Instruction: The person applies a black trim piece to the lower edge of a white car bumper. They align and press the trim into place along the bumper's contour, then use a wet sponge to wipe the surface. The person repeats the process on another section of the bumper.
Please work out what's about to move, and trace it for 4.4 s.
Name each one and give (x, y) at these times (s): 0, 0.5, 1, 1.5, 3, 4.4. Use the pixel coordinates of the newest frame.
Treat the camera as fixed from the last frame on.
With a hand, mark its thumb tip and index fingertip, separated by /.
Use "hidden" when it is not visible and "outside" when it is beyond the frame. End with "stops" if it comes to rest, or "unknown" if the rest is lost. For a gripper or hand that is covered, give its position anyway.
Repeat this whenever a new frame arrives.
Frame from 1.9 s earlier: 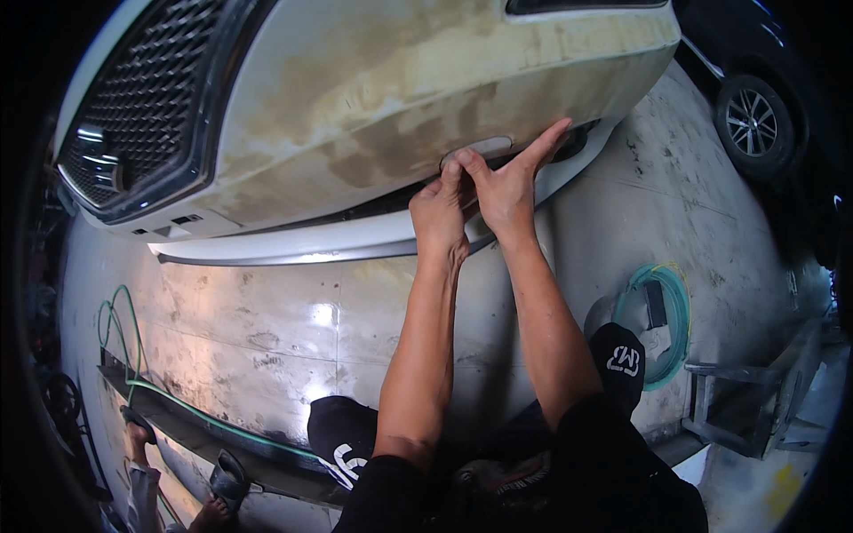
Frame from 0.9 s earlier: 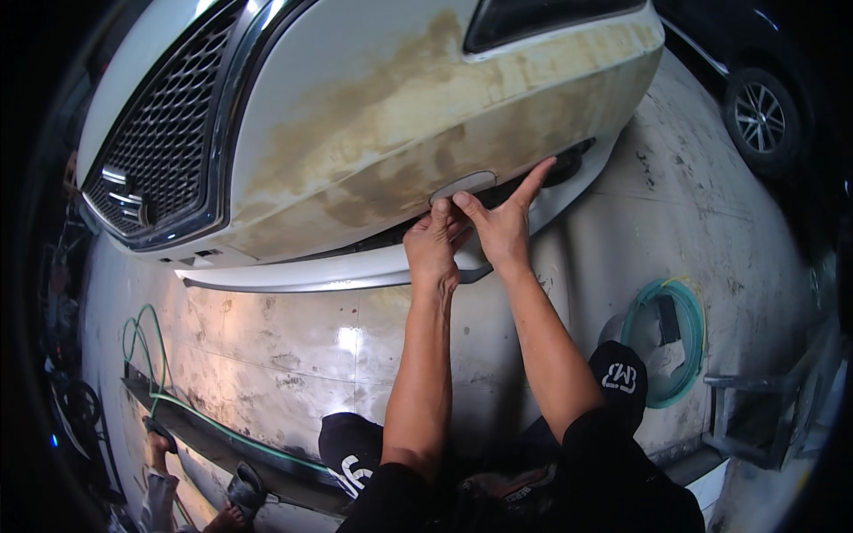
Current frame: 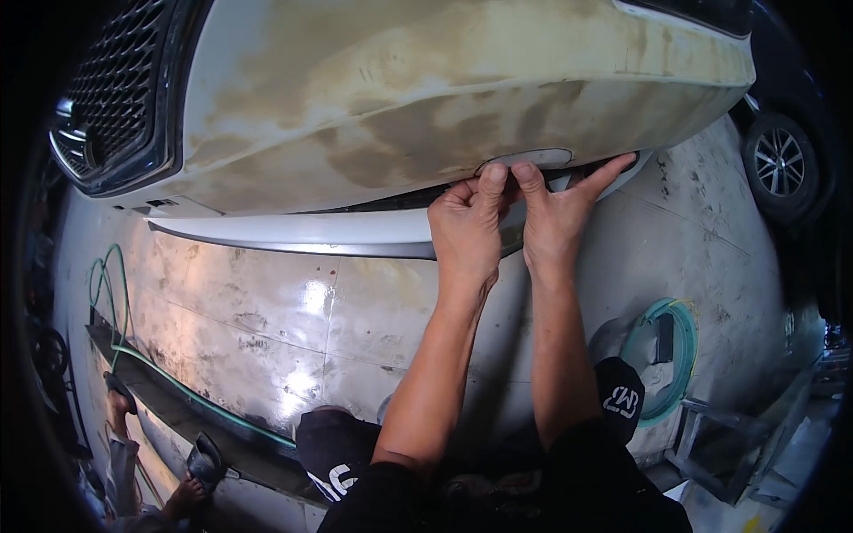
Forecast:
small white oval tow-hook cover: (528, 160) (513, 158) (501, 158) (501, 158) (496, 155) (528, 158)
left hand: (491, 157)/(505, 184) (479, 157)/(494, 179) (448, 179)/(450, 190) (457, 168)/(456, 188) (442, 155)/(506, 20) (471, 149)/outside
right hand: (513, 159)/(617, 156) (494, 164)/(616, 155) (482, 180)/(608, 157) (477, 174)/(606, 156) (477, 171)/(505, 176) (504, 197)/(533, 176)

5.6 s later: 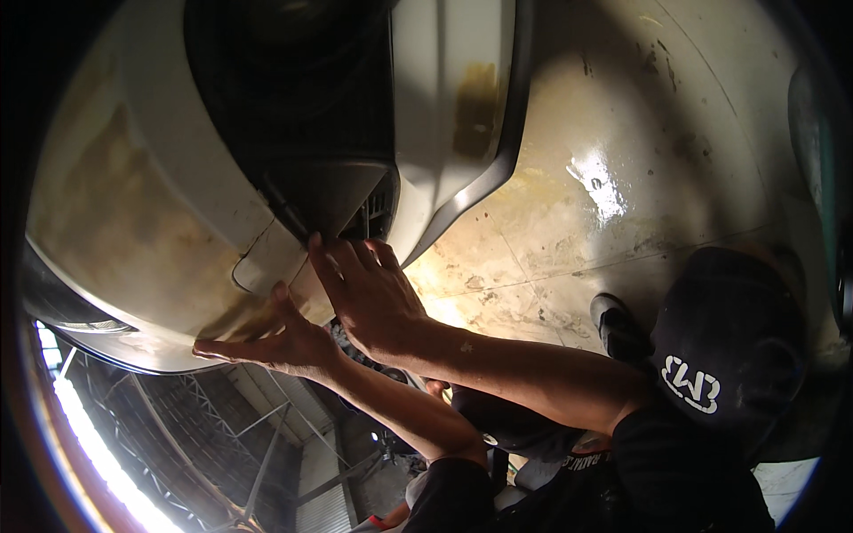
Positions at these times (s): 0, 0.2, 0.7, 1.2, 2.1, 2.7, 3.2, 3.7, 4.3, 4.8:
small white oval tow-hook cover: (271, 263) (273, 262) (273, 261) (275, 262) (292, 262) (322, 259) (337, 240) (358, 230) (339, 237) (326, 245)
left hand: (275, 278)/(196, 343) (278, 277)/(197, 343) (281, 277)/(200, 342) (310, 267)/(240, 299) (301, 276)/(254, 291) (326, 281)/(303, 287) (356, 268)/(344, 272) (386, 258)/(387, 263) (351, 268)/(337, 267) (329, 267)/(310, 267)
right hand: (343, 289)/(313, 234) (343, 266)/(320, 203) (328, 265)/(293, 209) (334, 236)/(303, 197) (320, 230)/(315, 213) (338, 232)/(335, 209) (346, 220)/(328, 205) (373, 205)/(347, 199) (355, 210)/(333, 195) (353, 229)/(331, 202)

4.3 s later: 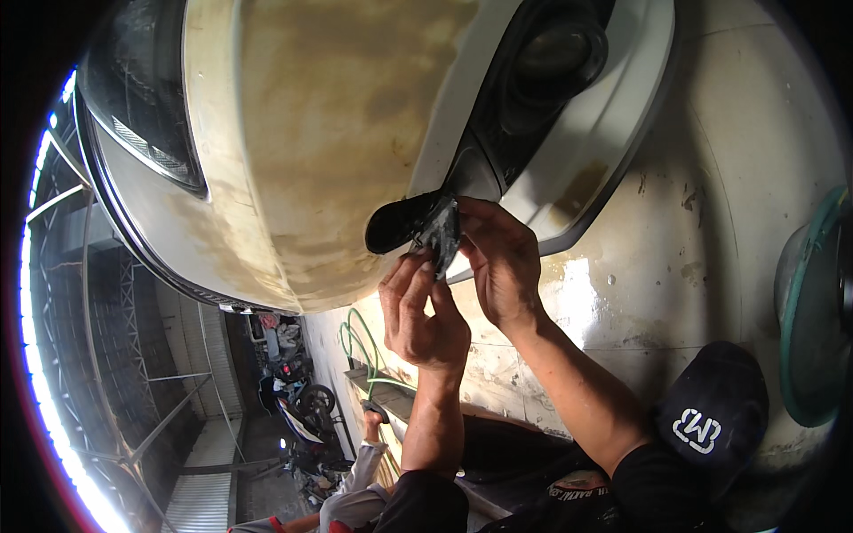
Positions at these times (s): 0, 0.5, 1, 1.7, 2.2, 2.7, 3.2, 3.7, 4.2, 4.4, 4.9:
small white oval tow-hook cover: (441, 236) (417, 237) (404, 229) (402, 230) (407, 223) (410, 223) stops
left hand: (432, 268)/(429, 262) (410, 259)/(392, 249) (395, 249)/(370, 230) (394, 253)/(368, 235) (395, 242)/(370, 230) (393, 247)/(380, 241) (398, 240)/(378, 236) (401, 247)/(386, 244) (399, 243)/(389, 247) (394, 245)/(383, 246) (395, 242)/(383, 241)
right hand: (474, 219)/(452, 197) (450, 235)/(439, 202) (442, 237)/(448, 184) (436, 234)/(438, 185) (443, 234)/(446, 177) (445, 239)/(440, 186) (446, 241)/(443, 182) (449, 241)/(451, 184) (446, 218)/(452, 186) (438, 207)/(450, 188) (432, 210)/(449, 200)

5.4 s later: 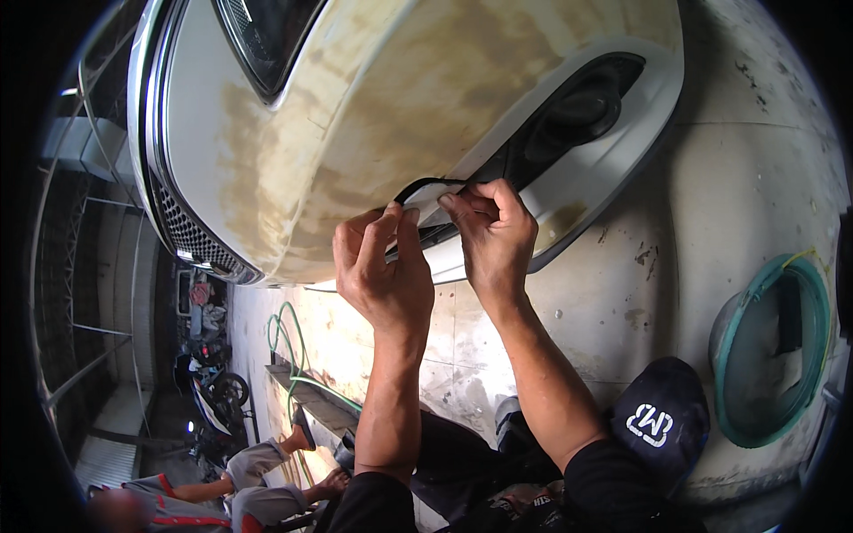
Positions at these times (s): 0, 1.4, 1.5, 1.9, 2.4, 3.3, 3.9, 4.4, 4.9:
small white oval tow-hook cover: (428, 201) (420, 202) (426, 201) (434, 198) (416, 208) (420, 209) (429, 200) (435, 200) (407, 202)
left hand: (406, 213)/(401, 210) (397, 217)/(390, 209) (401, 221)/(395, 210) (408, 226)/(398, 204) (407, 239)/(380, 224) (404, 233)/(386, 237) (404, 229)/(393, 228) (407, 232)/(397, 222) (388, 238)/(379, 227)
right hand: (445, 196)/(460, 194) (437, 193)/(460, 196) (442, 191)/(464, 193) (452, 187)/(478, 188) (443, 198)/(462, 201) (446, 200)/(459, 202) (453, 189)/(466, 199) (460, 204)/(470, 192) (433, 232)/(456, 187)

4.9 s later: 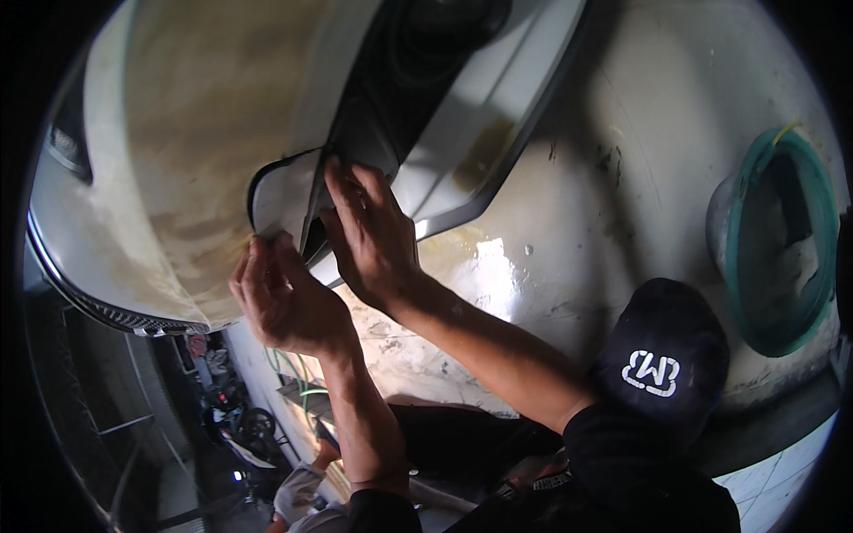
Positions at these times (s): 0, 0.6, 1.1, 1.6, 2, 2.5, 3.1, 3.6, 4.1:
small white oval tow-hook cover: (285, 197) (277, 196) (277, 193) (308, 182) (331, 172) (338, 157) (349, 119) (348, 99) (340, 90)
left hand: (282, 243)/(267, 237) (266, 234)/(259, 236) (270, 237)/(258, 237) (292, 229)/(279, 232) (322, 169)/(357, 170) (312, 154)/(355, 149) (306, 181)/(369, 144) (315, 164)/(372, 124) (320, 151)/(378, 108)
right hand: (330, 216)/(330, 158) (320, 177)/(342, 150) (318, 181)/(345, 160) (332, 180)/(350, 158) (346, 163)/(370, 141) (362, 144)/(374, 129) (366, 127)/(379, 111) (368, 106)/(377, 96) (363, 99)/(379, 91)

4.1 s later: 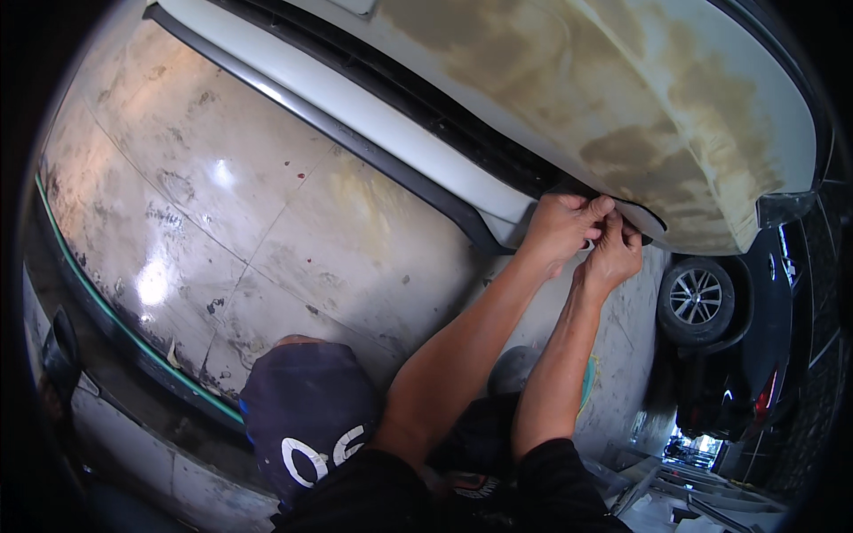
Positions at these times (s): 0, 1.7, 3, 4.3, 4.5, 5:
small white oval tow-hook cover: (638, 220) (629, 213) (638, 221) (616, 197) stops
left hand: (612, 198)/(604, 212) (599, 197)/(552, 152) (602, 204)/(710, 199) (590, 176)/(693, 127) (586, 169)/(686, 119) (565, 185)/(696, 150)
right hand: (612, 205)/(613, 213) (600, 192)/(661, 241) (618, 210)/(633, 237) (620, 193)/(620, 213) (616, 195)/(624, 216) (597, 195)/(618, 216)

